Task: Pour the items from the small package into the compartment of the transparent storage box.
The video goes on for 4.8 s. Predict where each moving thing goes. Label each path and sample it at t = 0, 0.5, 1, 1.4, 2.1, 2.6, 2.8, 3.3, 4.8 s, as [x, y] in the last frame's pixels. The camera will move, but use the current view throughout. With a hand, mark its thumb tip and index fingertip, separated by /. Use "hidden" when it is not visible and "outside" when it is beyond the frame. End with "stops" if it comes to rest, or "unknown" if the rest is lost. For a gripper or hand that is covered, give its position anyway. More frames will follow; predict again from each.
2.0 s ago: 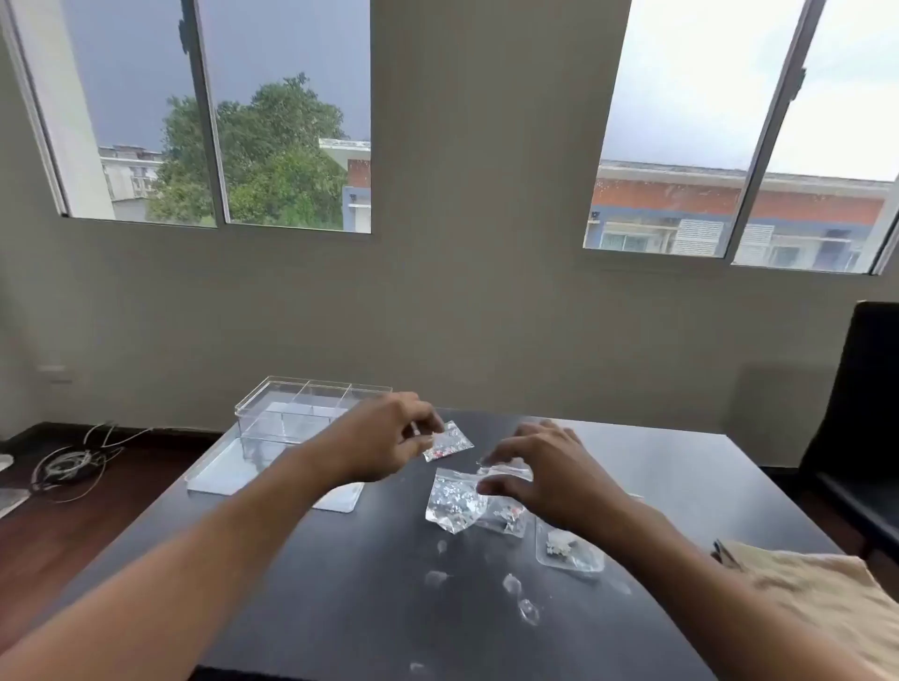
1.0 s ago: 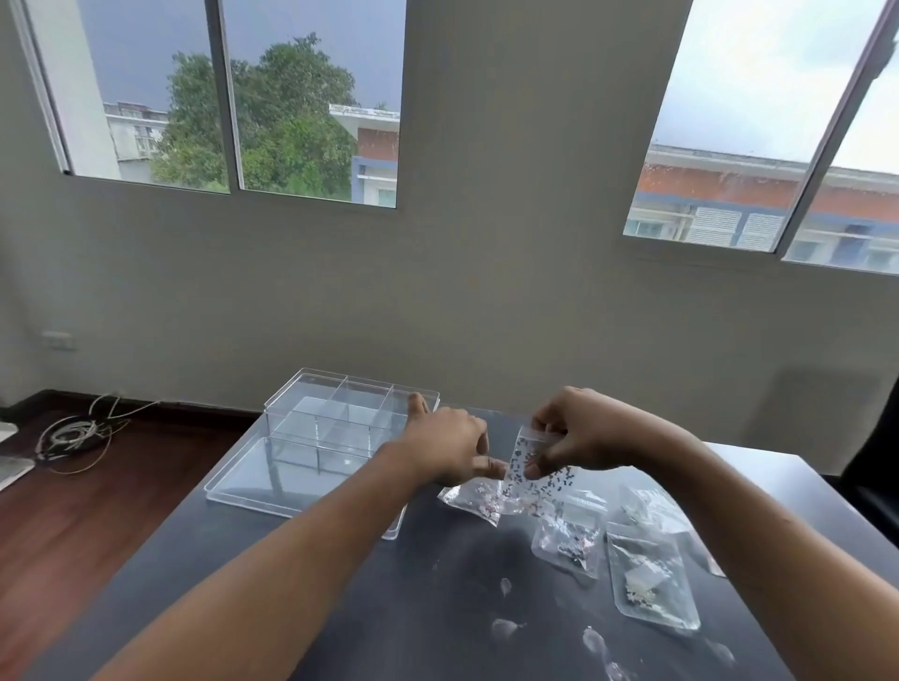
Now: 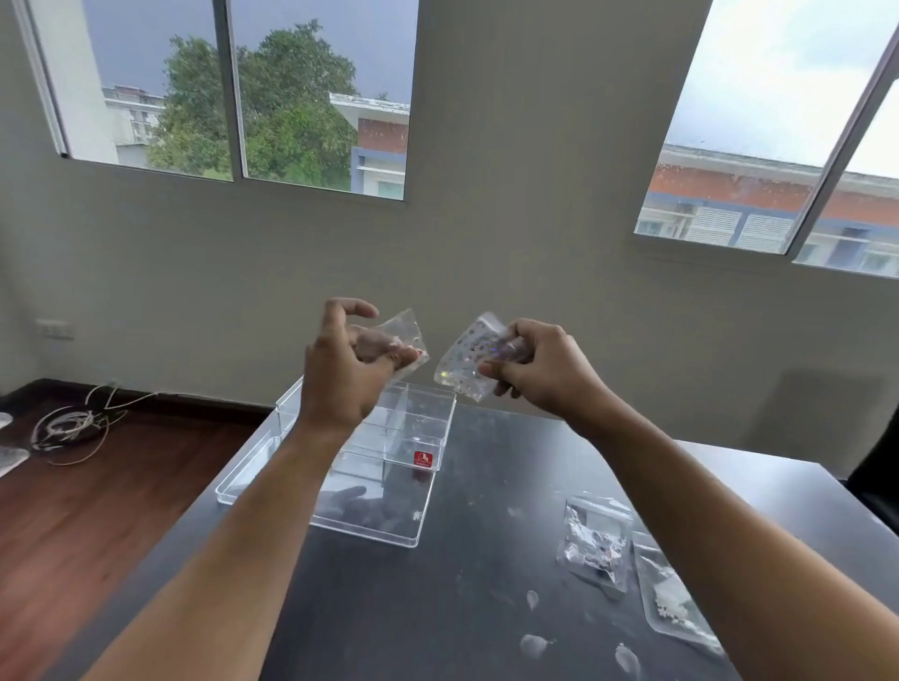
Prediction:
small clear packet of red beads: [398, 344] [375, 368] [363, 382] hidden hidden hidden hidden hidden hidden
clear packet of silver rhinestones: [475, 358] [422, 414] [408, 422] [411, 433] [416, 436] stops
clear pouch of multicolored charms: [596, 542] [596, 542] [596, 542] [596, 542] [596, 542] [598, 541] [597, 540] [532, 413] [340, 395]
clear pouch of white charms: [673, 597] [673, 597] [673, 597] [673, 597] [673, 597] [673, 593] [667, 590] [601, 463] [373, 412]
left hand: [422, 355]/[378, 320] [384, 363]/[365, 351] [395, 381]/[359, 348] [385, 387]/[375, 417] [512, 441]/[508, 427] [625, 559]/[594, 495] [625, 558]/[590, 501] [519, 396]/[521, 398] [310, 391]/[332, 358]
right hand: [484, 370]/[497, 360] [426, 393]/[433, 386] [405, 431]/[426, 379] [413, 422]/[411, 411] [565, 462]/[553, 432] [662, 591]/[648, 514] [654, 584]/[663, 538] [609, 457]/[628, 444] [356, 393]/[364, 383]

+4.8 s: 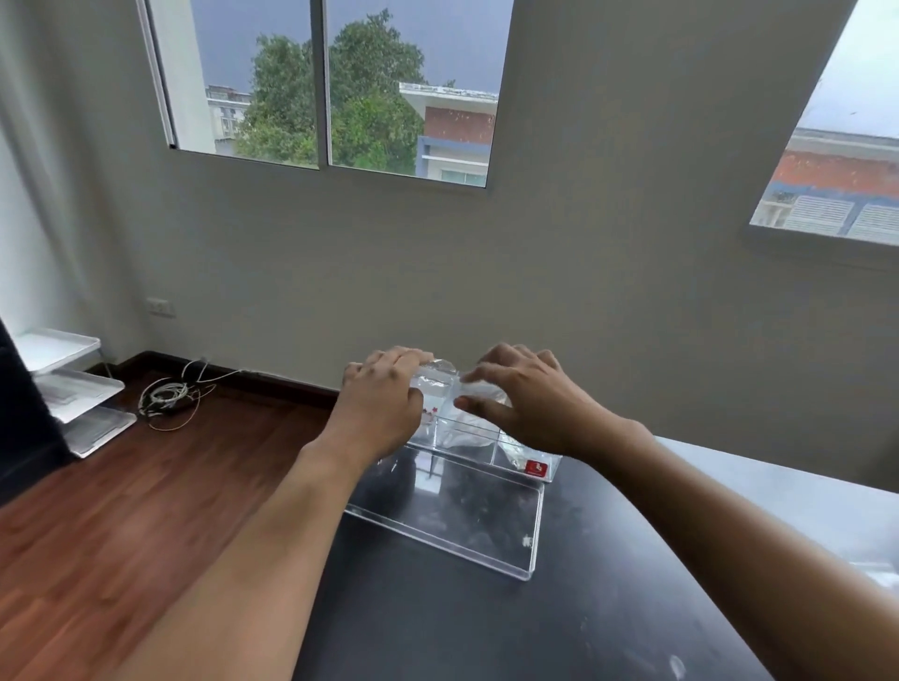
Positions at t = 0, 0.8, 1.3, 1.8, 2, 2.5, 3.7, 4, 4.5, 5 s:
clear pouch of multicolored charms: [435, 393] [445, 424] hidden hidden hidden hidden hidden hidden hidden hidden
clear pouch of white charms: [475, 417] [462, 435] [475, 431] stops
long clear zip bag: [875, 597] [875, 597] [875, 597] [875, 597] outside outside [530, 384] [421, 372] [428, 397] [425, 416]
tiny clear zip bag: outside outside outside outside outside outside [657, 425] [548, 418] [528, 430] [532, 437]
left hand: [407, 389]/[429, 354] [422, 381]/[426, 391] [681, 488]/[671, 483] outside/[883, 565] outside/[883, 551] outside/[887, 583] [498, 362]/[510, 369] [403, 332]/[409, 336] [428, 366]/[411, 345] [442, 380]/[436, 382]
right hand: [461, 396]/[463, 384] [472, 417]/[452, 413] [841, 558]/[814, 527] outside outside outside [656, 420]/[671, 447] [570, 406]/[555, 429] [534, 439]/[538, 431] [537, 432]/[535, 425]

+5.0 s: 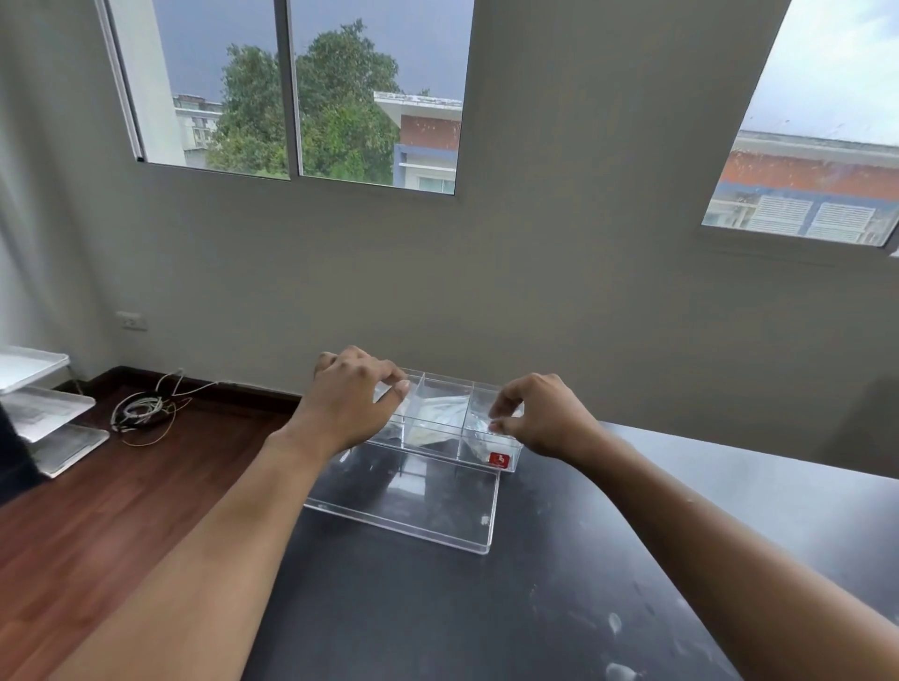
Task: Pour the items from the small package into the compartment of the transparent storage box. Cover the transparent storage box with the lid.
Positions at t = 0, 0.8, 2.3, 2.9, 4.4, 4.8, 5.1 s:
long clear zip bag: [389, 413] [378, 433] stops
transparent rectangular lid: [402, 496] [402, 496] [454, 380] [447, 381] [436, 403] stops
left hand: [405, 378]/[400, 381] [413, 378]/[399, 393] [402, 359]/[388, 335] [411, 356]/[387, 327] [386, 382]/[374, 365] [406, 390]/[393, 370] [519, 430]/[515, 409]
right hand: [495, 424]/[494, 417] [490, 425]/[492, 420] [502, 462]/[542, 323] [483, 441]/[515, 357] [479, 450]/[501, 404] [512, 441]/[529, 401] [602, 445]/[595, 433]

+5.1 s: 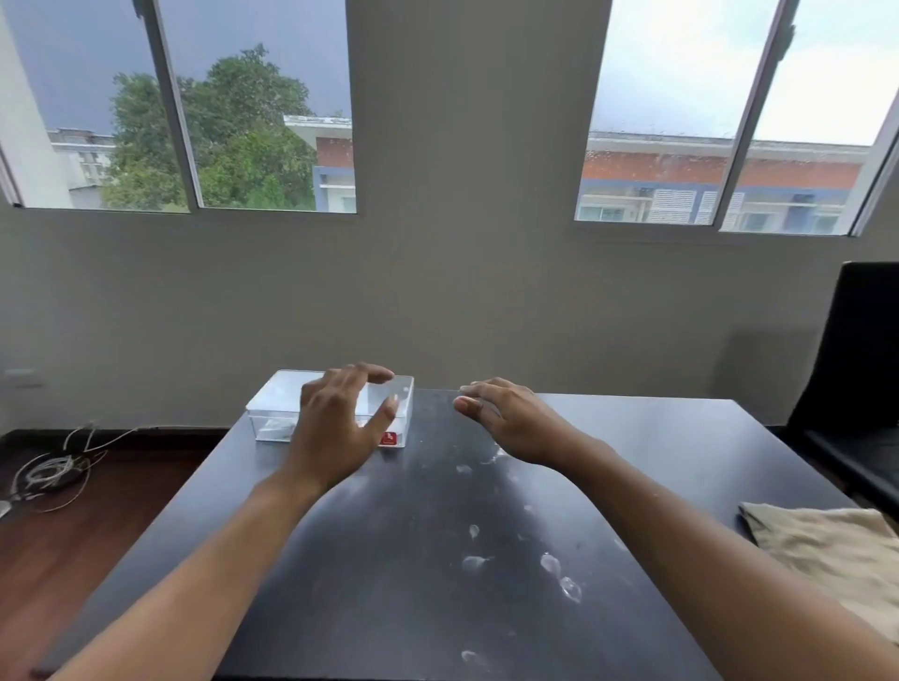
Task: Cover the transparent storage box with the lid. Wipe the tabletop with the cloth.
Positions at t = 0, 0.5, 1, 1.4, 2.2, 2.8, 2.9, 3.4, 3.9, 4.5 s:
beige folded cloth: [832, 562] [832, 562] [861, 595] [719, 502] [551, 459] [505, 437] [496, 441] [521, 490] [507, 520] [512, 535]
left hand: [391, 398]/[389, 383] [654, 457]/[644, 433] [822, 546]/[782, 520] [694, 462]/[672, 438] [420, 496]/[432, 476] [414, 503]/[425, 477] stops
right hand: [459, 400]/[464, 395] [722, 460]/[704, 433] [833, 530]/[831, 525] [743, 440]/[741, 443] [522, 466]/[509, 430] [468, 444]/[468, 414] [457, 454]/[456, 421] [482, 505]/[475, 456] [462, 542]/[453, 481] [471, 558]/[462, 490]

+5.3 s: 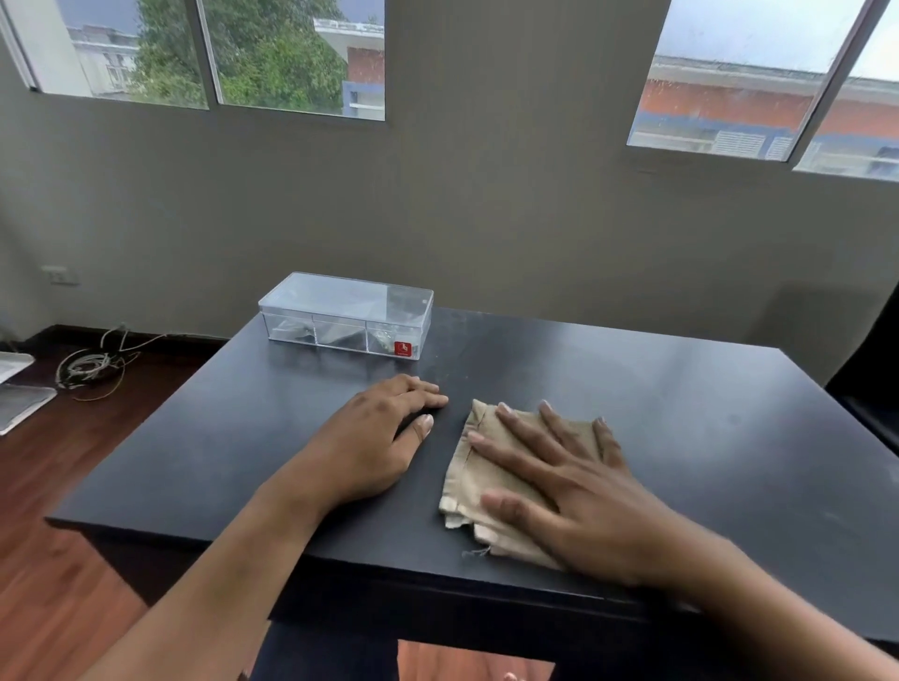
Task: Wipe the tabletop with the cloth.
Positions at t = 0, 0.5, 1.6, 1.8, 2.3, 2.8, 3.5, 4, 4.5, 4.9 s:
beige folded cloth: [531, 483] [527, 460] [519, 483] [517, 511] [527, 415] [526, 396] [517, 387] [524, 352] [557, 421] [724, 388]
left hand: [429, 415]/[445, 393] [429, 415]/[445, 393] [427, 415]/[443, 395] [428, 418]/[444, 398] [428, 416]/[446, 398] [428, 417]/[446, 398] [427, 414]/[447, 394] [427, 410]/[445, 391] [443, 421]/[458, 393] [532, 423]/[544, 406]
right hand: [498, 487]/[480, 423] [481, 474]/[476, 410] [470, 499]/[464, 428] [471, 535]/[461, 452] [485, 415]/[485, 372] [480, 391]/[487, 357] [466, 386]/[482, 352] [481, 344]/[496, 322] [519, 425]/[516, 381] [677, 370]/[689, 352]

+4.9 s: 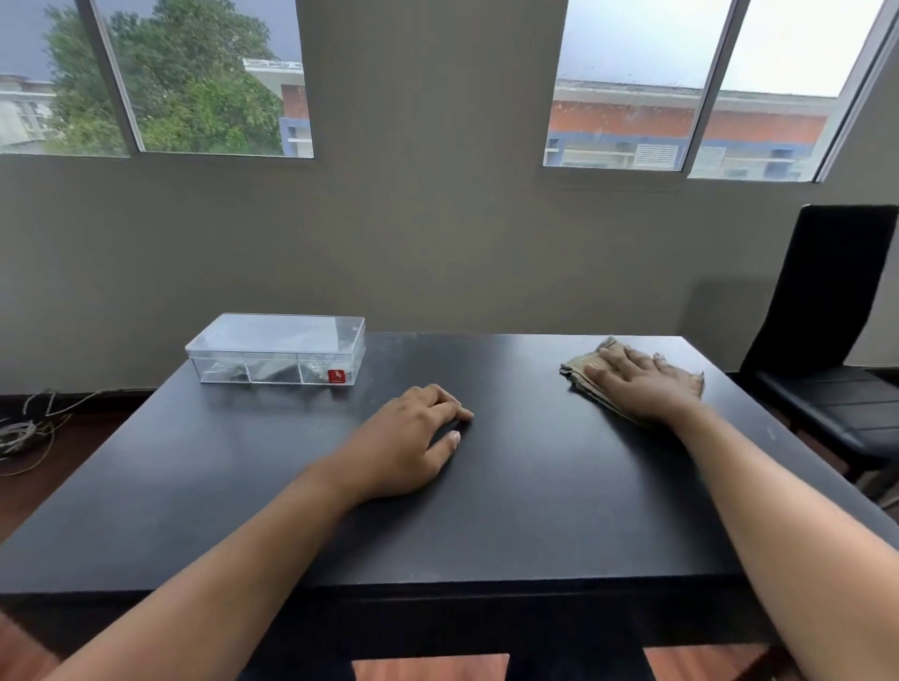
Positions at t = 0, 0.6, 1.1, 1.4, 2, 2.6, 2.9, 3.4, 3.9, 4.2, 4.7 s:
beige folded cloth: [631, 378] [673, 434] [740, 475] [750, 436] [759, 444] [698, 444] [610, 372] [515, 354] [505, 383] [503, 399] [502, 431]
left hand: [459, 430]/[472, 414] [531, 420]/[544, 402] [561, 420]/[574, 404] [561, 421]/[573, 405] [560, 422]/[571, 407] [520, 412]/[527, 398] [437, 415]/[450, 402] [399, 405]/[415, 396] stops
right hand: [588, 366]/[602, 349] [638, 426]/[631, 390] [707, 468]/[685, 425] [707, 422]/[713, 398] [718, 425]/[731, 403] [662, 432]/[653, 400] [569, 363]/[579, 344] [475, 349]/[490, 329] [468, 384]/[475, 356] [464, 401]/[472, 369] [470, 435]/[466, 395]

